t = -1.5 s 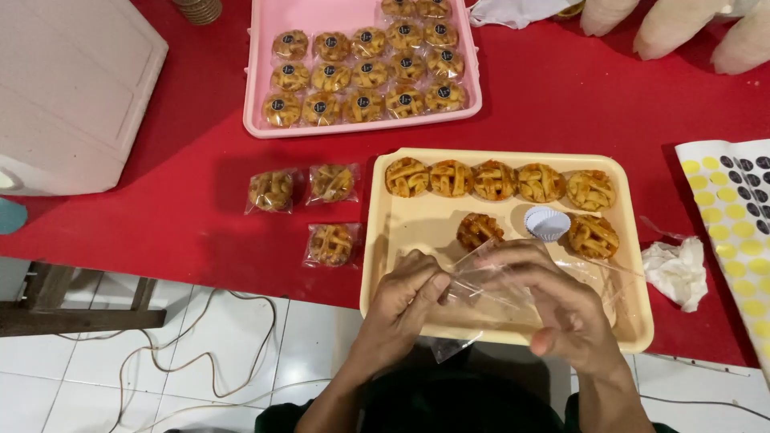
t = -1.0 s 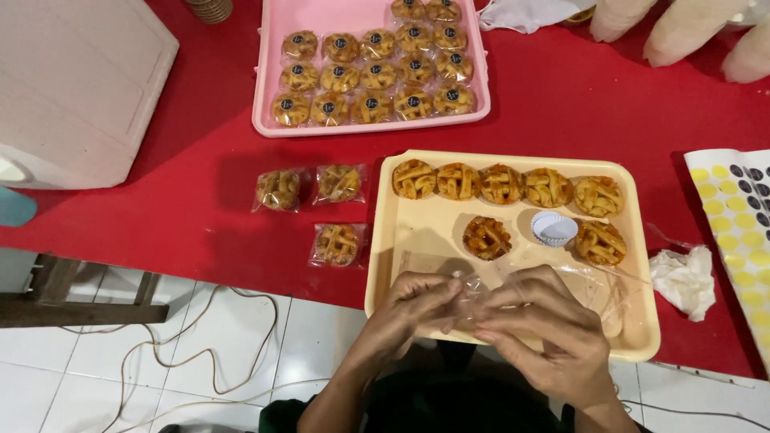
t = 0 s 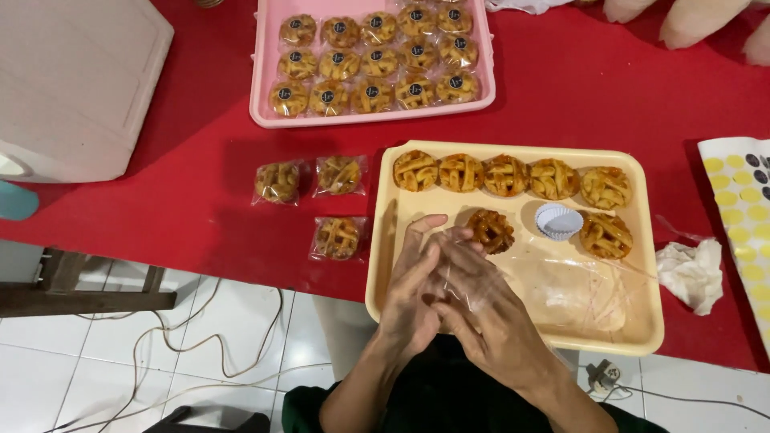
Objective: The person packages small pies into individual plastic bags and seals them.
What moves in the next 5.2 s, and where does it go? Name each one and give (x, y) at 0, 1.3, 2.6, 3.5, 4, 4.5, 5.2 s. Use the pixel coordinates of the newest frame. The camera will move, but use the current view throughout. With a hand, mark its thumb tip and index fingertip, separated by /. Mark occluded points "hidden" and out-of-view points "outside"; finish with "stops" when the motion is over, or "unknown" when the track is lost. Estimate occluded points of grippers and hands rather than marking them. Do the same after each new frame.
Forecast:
clear plastic bag: (455, 274) (457, 266) (431, 255) (421, 241) (434, 247) (444, 251) (453, 260)
small lattice pie: (490, 231) (490, 231) (490, 231) (488, 227) (485, 269) (483, 276) (474, 262)
left hand: (440, 245)/(447, 223) (425, 235)/(444, 218) (410, 226)/(425, 222) (395, 221)/(410, 213) (408, 224)/(422, 213) (414, 232)/(425, 217) (442, 250)/(446, 221)
right hand: (432, 309)/(438, 259) (419, 307)/(431, 250) (447, 303)/(446, 276) (479, 253)/(487, 195) (472, 301)/(505, 208) (470, 310)/(512, 211) (463, 296)/(521, 205)

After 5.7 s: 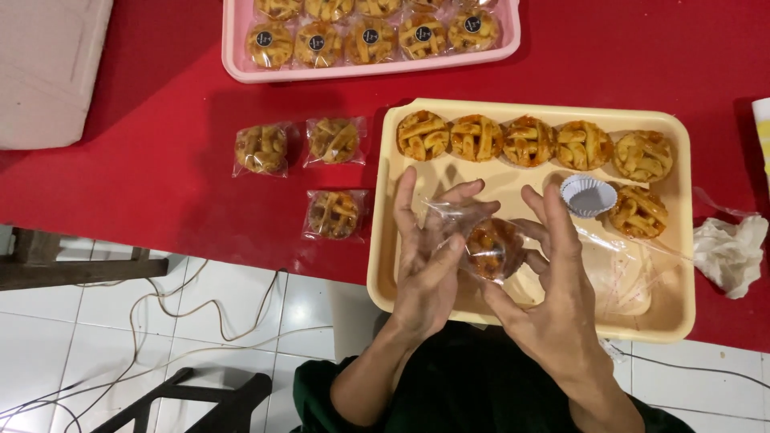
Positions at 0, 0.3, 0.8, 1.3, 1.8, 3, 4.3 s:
clear plastic bag: (469, 238) (465, 238) (470, 238) (473, 235) (461, 242) (442, 237) (452, 228)
left hand: (462, 239)/(410, 167) (465, 245)/(449, 178) (456, 223)/(428, 170) (466, 223)/(456, 182) (457, 245)/(417, 162) (414, 199)/(420, 183) (444, 247)/(415, 213)
right hand: (481, 283)/(555, 187) (481, 284)/(548, 196) (486, 279)/(546, 198) (491, 273)/(551, 207) (482, 291)/(535, 204) (492, 287)/(520, 196) (505, 286)/(540, 193)

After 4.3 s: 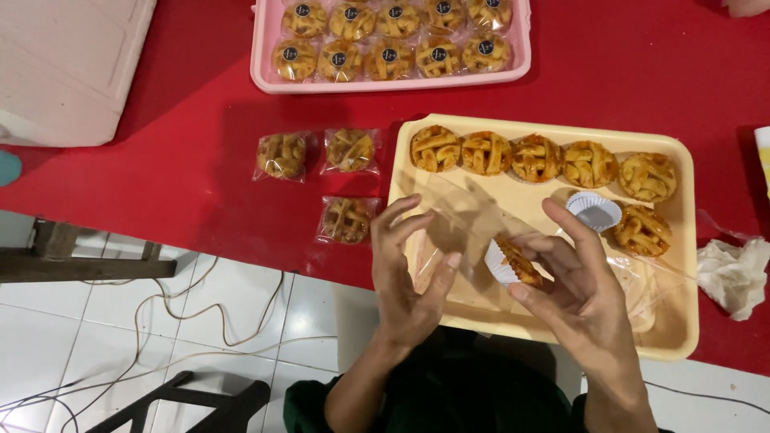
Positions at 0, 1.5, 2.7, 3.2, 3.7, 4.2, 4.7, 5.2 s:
clear plastic bag: (463, 235) (489, 255) (476, 260) (491, 251) (484, 249) (478, 244) stops
small lattice pie: (511, 260) (517, 266) (509, 272) (511, 255) (499, 254) (489, 251) stops
left hand: (455, 252)/(429, 218) (468, 262)/(481, 253) (469, 252)/(471, 209) (492, 248)/(489, 200) (488, 248)/(488, 206) (487, 255)/(478, 208) (429, 230)/(487, 199) (472, 249)/(475, 201)
right hand: (512, 293)/(548, 205) (501, 296)/(555, 212) (497, 301)/(555, 231) (490, 288)/(549, 222) (504, 293)/(543, 226) (502, 292)/(524, 234) (499, 278)/(515, 246) (499, 273)/(523, 239)

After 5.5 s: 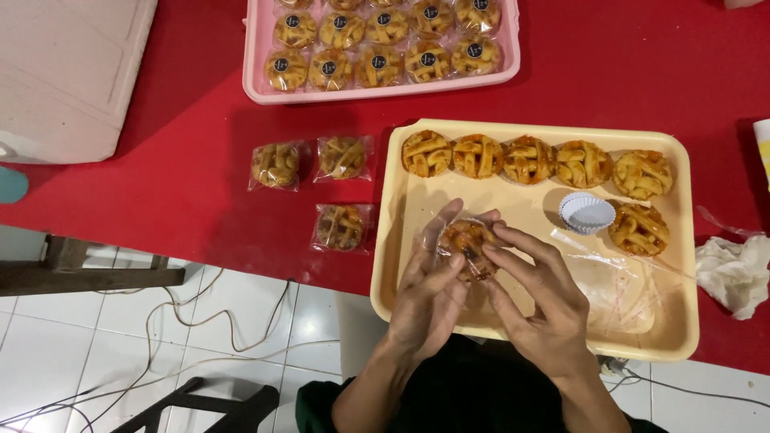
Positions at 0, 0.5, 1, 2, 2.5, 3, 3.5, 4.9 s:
clear plastic bag: (461, 244) (460, 244) (466, 242) (477, 248) (490, 242) (472, 247) (474, 249) (477, 257)
small lattice pie: (468, 248) (472, 248) (481, 252) (499, 252) (504, 240) (489, 250) (479, 257) (478, 257)
left hand: (466, 259)/(461, 203) (464, 254)/(459, 208) (467, 248)/(479, 211) (438, 251)/(472, 220) (469, 255)/(469, 238) (443, 256)/(463, 224) (460, 254)/(476, 244) (471, 268)/(470, 251)
right hand: (486, 276)/(490, 247) (476, 288)/(503, 233) (479, 289)/(510, 214) (510, 289)/(522, 217) (531, 266)/(520, 223) (502, 287)/(514, 231) (490, 297)/(527, 231) (489, 296)/(514, 240)

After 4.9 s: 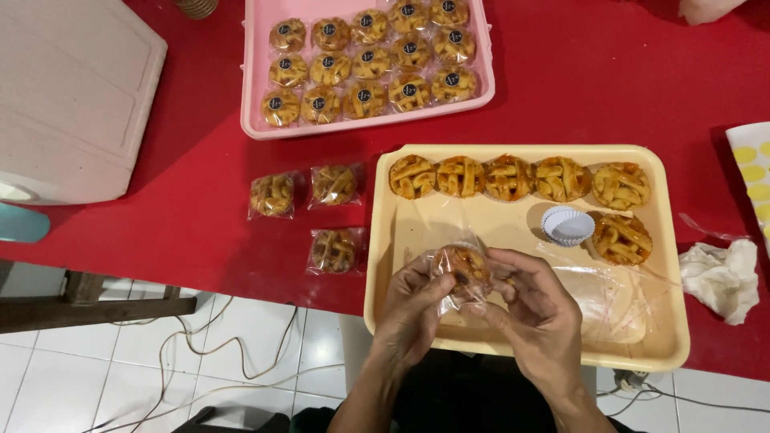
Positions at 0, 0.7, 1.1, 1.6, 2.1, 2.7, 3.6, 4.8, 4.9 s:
clear plastic bag: (460, 272) (457, 267) (448, 268) (445, 266) (467, 256) (463, 252) (452, 252) (474, 278) (471, 275)
small lattice pie: (461, 272) (461, 271) (449, 271) (446, 266) (467, 249) (467, 250) (450, 252) (465, 285) (464, 283)
left hand: (454, 283)/(453, 267) (419, 262)/(450, 250) (451, 264)/(469, 227) (468, 276)/(468, 237) (460, 286)/(459, 275) (484, 307)/(482, 295) (495, 316)/(507, 300) (473, 300)/(468, 245) (474, 294)/(465, 244)
right hand: (473, 310)/(493, 254) (479, 308)/(492, 243) (468, 307)/(483, 245) (469, 299)/(472, 251) (484, 284)/(487, 239) (485, 293)/(491, 246) (473, 287)/(480, 253) (573, 302)/(558, 258) (633, 270)/(625, 246)

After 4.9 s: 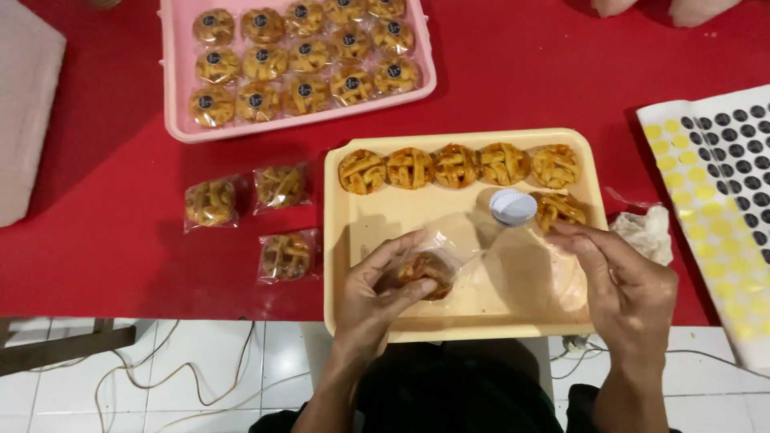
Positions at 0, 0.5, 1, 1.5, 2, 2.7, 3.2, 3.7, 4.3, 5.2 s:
clear plastic bag: (430, 267) (451, 269) (464, 272) (470, 270) (477, 288) (470, 291) (475, 293) (469, 291) (472, 289) (450, 293)
small lattice pie: (423, 275) (446, 275) (451, 282) (463, 287) (476, 292) (475, 296) (474, 299) (457, 296) (464, 293) (439, 304)
crumpled white tissue: (644, 235) (637, 240) (658, 222) stops
left hand: (434, 285)/(421, 236) (457, 285)/(442, 249) (473, 293)/(458, 254) (470, 283)/(470, 256) (474, 295)/(460, 292) (476, 294)/(468, 288) (469, 293)/(463, 289) (456, 292)/(455, 292) (458, 291)/(453, 287) (439, 300)/(434, 303)
right hand: (575, 246)/(566, 224) (650, 252)/(646, 235) (630, 249)/(642, 239) (483, 288)/(475, 272) (512, 295)/(489, 275) (476, 312)/(483, 306) (505, 309)/(499, 319) (641, 287)/(640, 281) (661, 238)/(649, 203) (483, 298)/(472, 280)

